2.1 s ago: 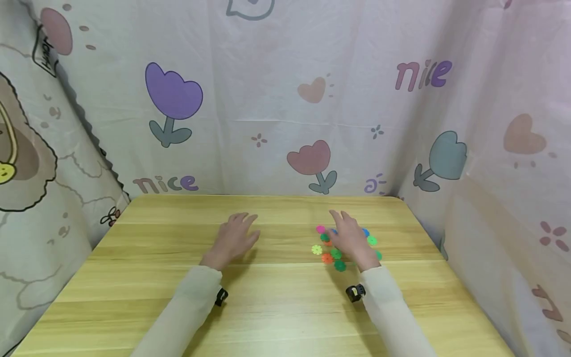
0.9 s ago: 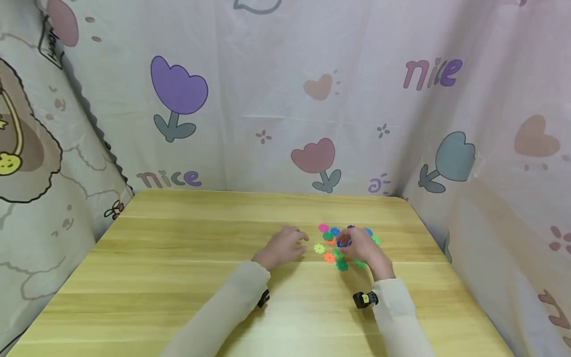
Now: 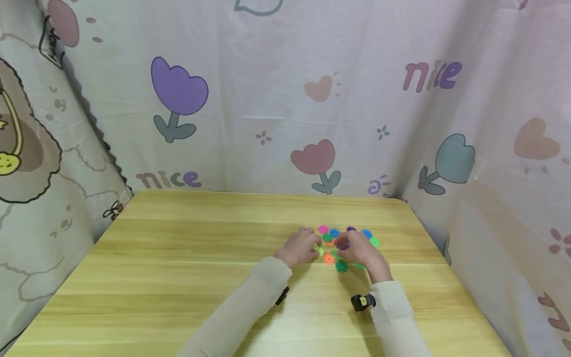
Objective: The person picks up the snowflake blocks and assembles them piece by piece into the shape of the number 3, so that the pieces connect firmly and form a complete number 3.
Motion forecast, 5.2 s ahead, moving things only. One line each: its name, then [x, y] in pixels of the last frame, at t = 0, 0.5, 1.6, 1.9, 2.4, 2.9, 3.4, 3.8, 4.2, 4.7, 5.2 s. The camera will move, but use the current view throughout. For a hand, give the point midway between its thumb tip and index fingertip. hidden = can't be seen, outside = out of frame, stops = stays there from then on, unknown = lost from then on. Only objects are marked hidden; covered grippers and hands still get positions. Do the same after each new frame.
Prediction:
yellow snowflake block: [319, 251] [318, 251] [293, 247] [288, 247] [282, 248] [279, 250] [278, 253] [280, 255] [282, 253] [285, 252] [286, 253]
orange snowflake block: [329, 259] [329, 259] [329, 259] [329, 259] [327, 259] [325, 257] [317, 251] [312, 250] [305, 248] [297, 250] [296, 251]
left hand: [316, 253] [314, 253] [289, 246] [282, 247] [276, 248] [273, 250] [273, 254] [275, 255] [275, 253] [279, 254] [281, 255]
right hand: [332, 252] [331, 253] [324, 261] [326, 263] [323, 262] [321, 260] [312, 253] [306, 250] [298, 250] [291, 252] [289, 254]

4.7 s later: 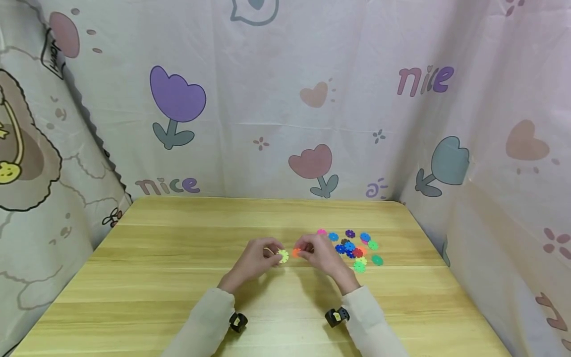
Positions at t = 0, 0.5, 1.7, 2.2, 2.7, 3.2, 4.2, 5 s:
right hand: [290, 256] [288, 258] [287, 259] [285, 261] [283, 260] [285, 257] [318, 250] [329, 259]

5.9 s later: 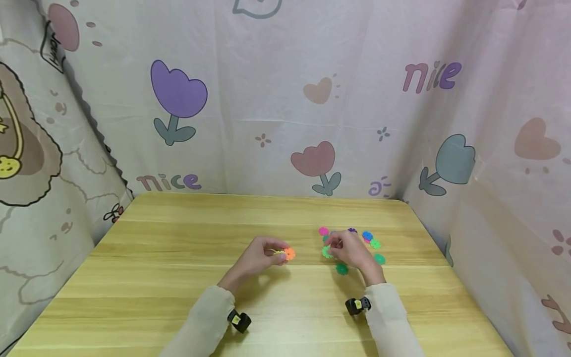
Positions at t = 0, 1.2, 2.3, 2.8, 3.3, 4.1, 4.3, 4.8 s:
light green snowflake block: [327, 253] [306, 251] [296, 251] [297, 248] [295, 252] [289, 248] stops
right hand: [322, 252] [300, 252] [292, 255] [292, 251] [290, 253] [329, 258] [334, 267] [334, 271]

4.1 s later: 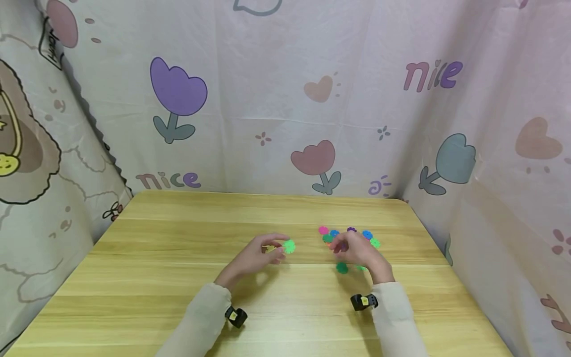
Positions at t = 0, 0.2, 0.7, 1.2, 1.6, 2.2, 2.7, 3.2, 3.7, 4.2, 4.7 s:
yellow snowflake block: [271, 248] [272, 248] [271, 248] [269, 245] [270, 246] [273, 249] [278, 259] stops
dark green snowflake block: [342, 268] [342, 268] [339, 264] [333, 259] [326, 254] [314, 249] [307, 248] [301, 244] [300, 239] stops
right hand: [329, 257] [334, 266] [334, 270] [329, 264] [320, 257] [307, 252] [300, 251] [295, 245] [293, 242] stops

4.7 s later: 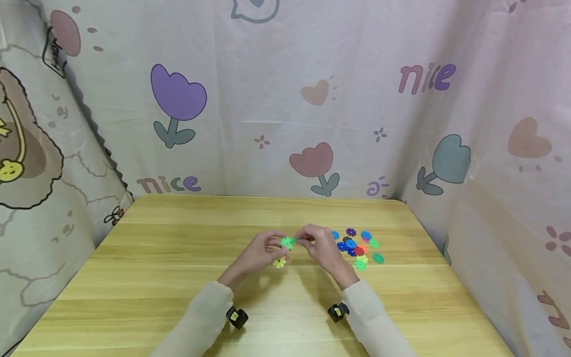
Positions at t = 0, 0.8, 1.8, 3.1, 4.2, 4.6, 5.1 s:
yellow snowflake block: [279, 262] [272, 270] stops
light green snowflake block: [288, 243] [280, 253] [274, 254] stops
dark green snowflake block: [296, 241] [289, 244] [283, 247] stops
dark green snowflake block: hidden hidden [326, 238] [326, 236] [302, 238] [295, 241] [293, 243]
right hand: [290, 243] [289, 244] [319, 242] [318, 240] [296, 238] [289, 239] [286, 242]

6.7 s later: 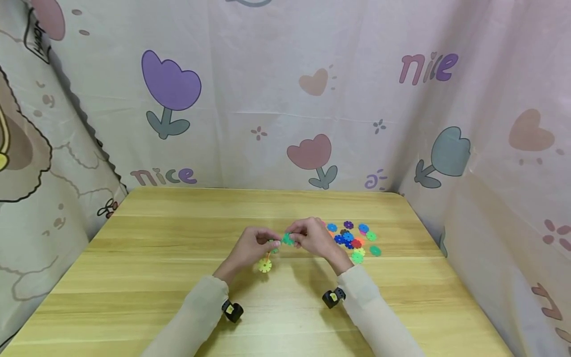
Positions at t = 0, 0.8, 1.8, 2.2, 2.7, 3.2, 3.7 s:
right hand: [282, 238] [280, 240] [281, 239] [303, 226] [312, 227] [310, 233] [304, 235]

